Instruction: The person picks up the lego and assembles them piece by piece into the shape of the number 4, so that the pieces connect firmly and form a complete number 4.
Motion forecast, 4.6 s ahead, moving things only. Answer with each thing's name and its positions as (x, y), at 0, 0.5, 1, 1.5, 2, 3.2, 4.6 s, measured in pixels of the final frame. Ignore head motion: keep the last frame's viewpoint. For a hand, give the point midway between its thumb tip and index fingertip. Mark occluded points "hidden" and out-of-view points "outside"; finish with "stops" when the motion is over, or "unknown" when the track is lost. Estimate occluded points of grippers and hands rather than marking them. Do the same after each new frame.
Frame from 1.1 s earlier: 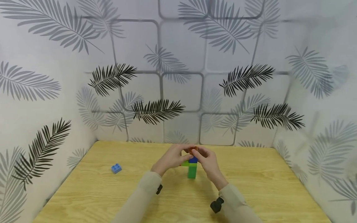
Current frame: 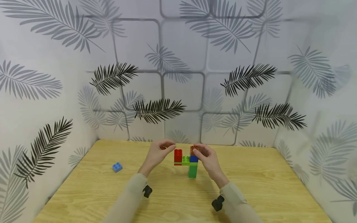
light blue lego brick: (117, 167) (117, 167) (117, 167) (117, 167) (117, 167) (119, 167) (132, 159)
left hand: (177, 143) (166, 146) (151, 146) (137, 147) (130, 152) (127, 162) (139, 152)

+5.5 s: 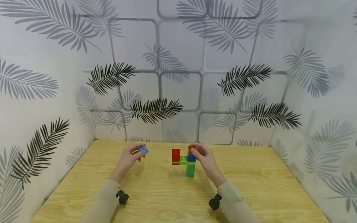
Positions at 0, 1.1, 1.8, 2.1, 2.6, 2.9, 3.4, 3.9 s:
light blue lego brick: (143, 150) (166, 148) (174, 151) stops
left hand: (149, 144) (169, 145) (178, 147) (179, 147) stops

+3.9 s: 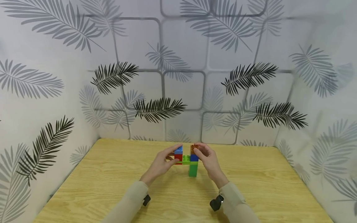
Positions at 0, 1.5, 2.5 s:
right hand: (194, 144) (193, 147) (192, 151)

